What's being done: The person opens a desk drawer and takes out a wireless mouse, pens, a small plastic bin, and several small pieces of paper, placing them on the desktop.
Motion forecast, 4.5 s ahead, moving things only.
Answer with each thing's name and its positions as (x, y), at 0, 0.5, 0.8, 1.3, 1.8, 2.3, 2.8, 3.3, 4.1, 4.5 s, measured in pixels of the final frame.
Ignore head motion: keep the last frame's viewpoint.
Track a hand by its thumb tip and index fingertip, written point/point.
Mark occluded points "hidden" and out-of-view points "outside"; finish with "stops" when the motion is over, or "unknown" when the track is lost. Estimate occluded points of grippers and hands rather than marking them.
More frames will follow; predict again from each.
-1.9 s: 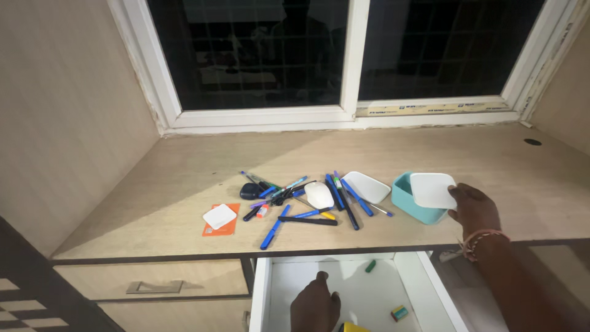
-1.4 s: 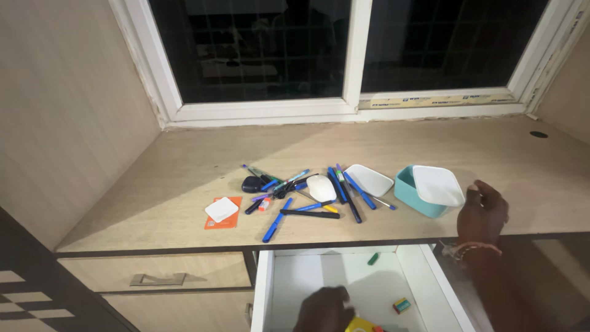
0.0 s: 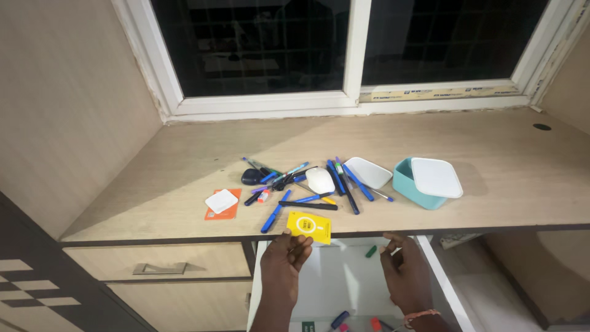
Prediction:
yellow paper card: (309, 227) (308, 225) (314, 201) stops
clear pen with blue cap: (336, 324) (336, 324) (336, 324) (336, 324) (324, 312) (328, 319) (341, 273) (319, 215) (314, 190) (308, 195)
black marker pen: (308, 205) (308, 205) (308, 205) (308, 205) (308, 205) (308, 205) (308, 205) (308, 204) (297, 197) (291, 193)
left hand: (284, 234)/(294, 235) (295, 238)/(292, 236) (334, 270)/(328, 270) outside/(318, 328) (330, 321)/(316, 312) (326, 331)/(314, 323) (336, 295)/(326, 285) (304, 221)/(305, 222) (307, 195)/(300, 191) (307, 206)/(302, 198)
right hand: (381, 251)/(385, 239) (379, 255)/(382, 241) (375, 260)/(374, 246) (362, 281)/(363, 279) (361, 281)/(362, 278) (361, 283)/(361, 280) (362, 282)/(362, 279) (362, 281)/(361, 279) (352, 283)/(350, 282) (340, 319)/(331, 306)

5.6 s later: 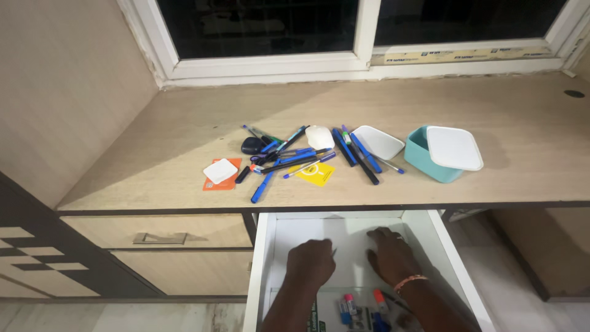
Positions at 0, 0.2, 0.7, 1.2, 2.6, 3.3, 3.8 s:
green pen: (332, 253) (338, 243) (341, 233) (343, 235) (371, 182) (341, 184) (341, 184)
green pen cap: hidden hidden (362, 226) (356, 230) (381, 190) (353, 192) (353, 192)
pink and blue capped lead cases: (347, 309) (347, 309) (347, 309) (347, 309) (347, 309) (341, 277) (338, 256)
left hand: (328, 259)/(325, 256) (335, 246)/(332, 244) (341, 236)/(343, 230) (344, 239)/(343, 233) (340, 218)/(340, 203) (355, 306)/(355, 286) (341, 271)/(341, 249)
right hand: (371, 254)/(369, 235) (371, 247)/(367, 241) (375, 223)/(368, 219) (370, 227)/(363, 221) (385, 201)/(389, 192) (379, 226)/(371, 212) (383, 229)/(378, 213)

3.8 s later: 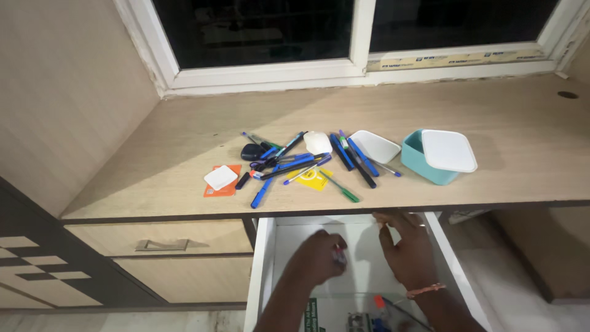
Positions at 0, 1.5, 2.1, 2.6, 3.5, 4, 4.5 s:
pink and blue capped lead cases: (338, 255) (289, 177) stops
orange capped lead case: (380, 306) (380, 306) (377, 277) (374, 252) (364, 182) (368, 178) (368, 178)
left hand: (342, 270)/(342, 249) (312, 198)/(294, 182) (315, 218)/(309, 201) (298, 207)/(295, 201) (382, 271)/(377, 255) (403, 330)/(412, 313) (369, 238)/(358, 236)
right hand: (382, 228)/(376, 212) (363, 258)/(362, 256) (374, 307)/(383, 292) (376, 257)/(380, 251) (373, 187)/(365, 178) (383, 200)/(377, 182) (372, 227)/(367, 213)

